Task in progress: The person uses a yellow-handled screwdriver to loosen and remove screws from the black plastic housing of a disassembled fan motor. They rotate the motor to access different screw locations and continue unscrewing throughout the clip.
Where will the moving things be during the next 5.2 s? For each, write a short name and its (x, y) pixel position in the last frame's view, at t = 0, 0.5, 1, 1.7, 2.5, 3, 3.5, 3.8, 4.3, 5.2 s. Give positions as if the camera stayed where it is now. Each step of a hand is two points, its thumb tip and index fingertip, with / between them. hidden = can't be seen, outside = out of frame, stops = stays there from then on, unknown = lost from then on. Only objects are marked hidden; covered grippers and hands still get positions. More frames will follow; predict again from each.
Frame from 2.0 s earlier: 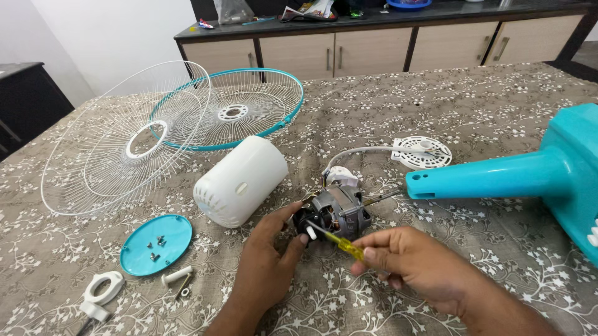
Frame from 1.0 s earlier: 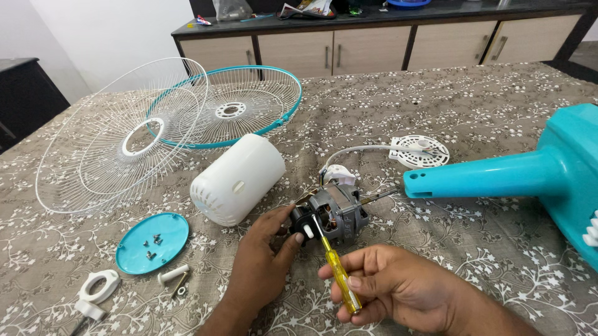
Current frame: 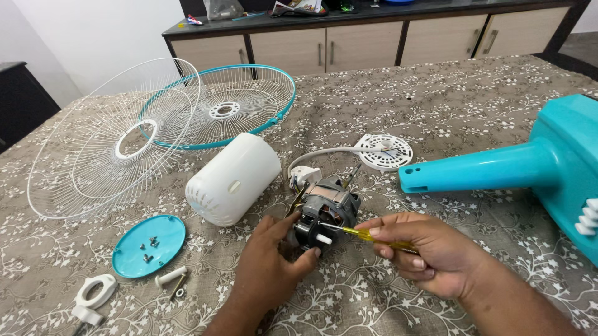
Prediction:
yellow-handled screwdriver: (368, 236) (365, 232) (364, 232) (354, 233) (354, 238) (353, 238) (358, 234) (352, 233) stops
left hand: (317, 257)/(294, 211) (317, 257)/(298, 210) (318, 258)/(299, 210) (316, 258)/(300, 209) (314, 258)/(301, 217) (314, 259)/(304, 219) (320, 265)/(307, 220) stops
right hand: (379, 231)/(362, 232) (359, 244)/(360, 231) (352, 241)/(376, 236) (355, 237)/(361, 228) (341, 248)/(351, 229) (341, 250)/(352, 221) (363, 245)/(353, 226) (364, 229)/(364, 231) (368, 237)/(385, 248) (354, 249)/(366, 242)

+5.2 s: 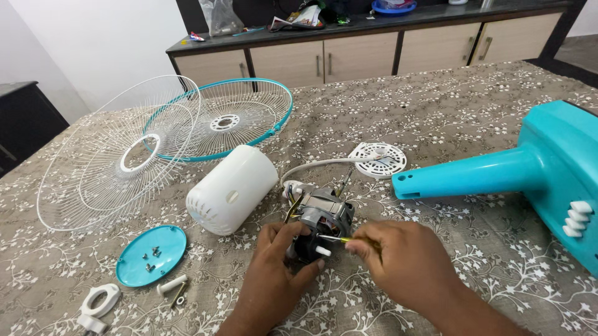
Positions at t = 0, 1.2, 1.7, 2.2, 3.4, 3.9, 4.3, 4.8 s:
right hand: (349, 252)/(361, 245) (346, 249)/(352, 240) (374, 255)/(351, 233) (353, 244)/(348, 249) (340, 256)/(353, 246) (341, 259)/(352, 246) (343, 255)/(356, 244) (343, 258)/(357, 246)

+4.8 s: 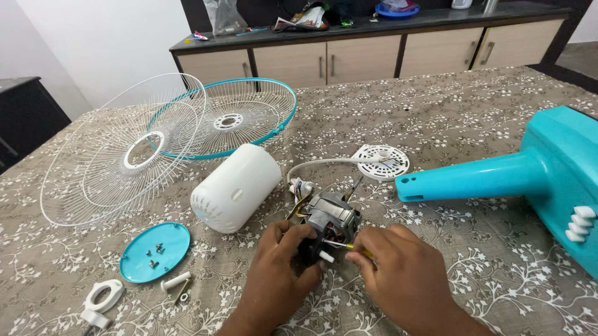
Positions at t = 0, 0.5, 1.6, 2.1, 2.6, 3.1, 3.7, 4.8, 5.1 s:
yellow-handled screwdriver: (353, 247) (347, 246) (351, 247) (345, 244) (346, 244) (349, 246) (349, 242) (345, 275) (342, 276)
left hand: (320, 268)/(308, 231) (318, 265)/(306, 231) (320, 267)/(308, 228) (316, 266)/(306, 228) (318, 267)/(309, 230) (317, 269)/(311, 231) (315, 268)/(307, 228) (305, 258)/(300, 226) (302, 259)/(301, 225)
right hand: (347, 259)/(361, 247) (351, 249)/(356, 245) (350, 260)/(361, 238) (353, 248)/(359, 241) (355, 250)/(359, 239) (352, 246)/(359, 231) (365, 255)/(355, 226) (351, 280)/(339, 284) (350, 279)/(339, 285)

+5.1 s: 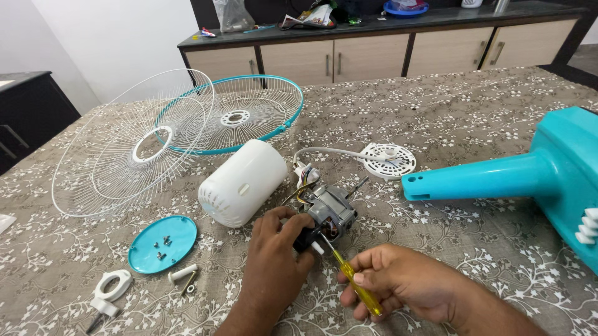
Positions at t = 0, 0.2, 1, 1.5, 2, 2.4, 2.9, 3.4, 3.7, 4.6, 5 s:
yellow-handled screwdriver: (349, 272) (351, 270) (349, 273) (350, 272) (357, 263) (343, 249) (354, 259) (353, 267) (350, 254) (366, 246) (356, 240)
left hand: (309, 254)/(308, 219) (306, 254)/(308, 222) (307, 256)/(308, 219) (305, 255)/(308, 223) (307, 254)/(307, 223) (309, 255)/(309, 223) (308, 254)/(308, 224) (310, 255)/(310, 224) (310, 256)/(310, 225) (312, 257)/(312, 226) (323, 263)/(320, 231)
right hand: (357, 275)/(345, 281) (358, 274)/(346, 280) (355, 277)/(345, 283) (356, 279)/(350, 279) (362, 240)/(342, 265) (352, 251)/(352, 259) (355, 247)/(344, 263) (350, 256)/(337, 270) (340, 265)/(346, 261) (349, 263)/(368, 270) (333, 242)/(332, 248)

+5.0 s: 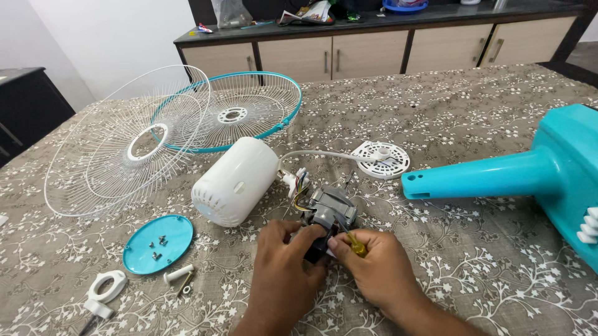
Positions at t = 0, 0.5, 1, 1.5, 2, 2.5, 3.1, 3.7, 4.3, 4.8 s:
yellow-handled screwdriver: (354, 242) (352, 242) (349, 248) (356, 236) (352, 245) (366, 229) (353, 243) (350, 263) (336, 273) (336, 278)
left hand: (320, 265)/(318, 232) (319, 269)/(303, 223) (321, 267)/(307, 223) (329, 270)/(311, 224) (326, 268)/(311, 222) (328, 266)/(312, 220) (326, 267)/(313, 221) (308, 254)/(300, 210) (299, 251)/(299, 217) (300, 249)/(300, 219)
right hand: (331, 243)/(330, 250) (331, 246)/(330, 252) (338, 252)/(340, 250) (337, 238)/(336, 248) (343, 250)/(345, 245) (346, 236)/(349, 246) (340, 247)/(346, 242) (354, 266)/(339, 268) (338, 277)/(332, 279) (344, 273)/(322, 277)

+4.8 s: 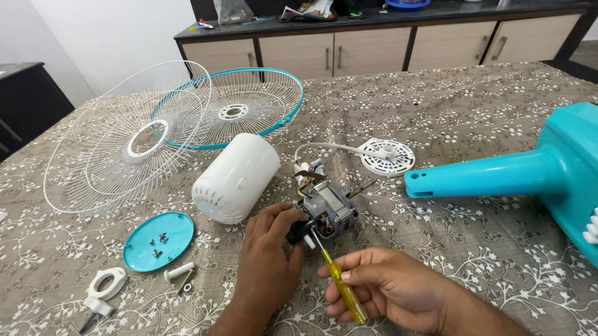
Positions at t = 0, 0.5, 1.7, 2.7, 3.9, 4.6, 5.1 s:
yellow-handled screwdriver: (337, 276) (341, 275) (346, 266) (335, 252) (344, 254) (345, 268) (344, 277)
right hand: (346, 271)/(323, 275) (349, 270)/(325, 273) (341, 264)/(329, 269) (342, 260)/(334, 258) (337, 265)/(335, 247) (350, 260)/(328, 265) (346, 269)/(331, 277)

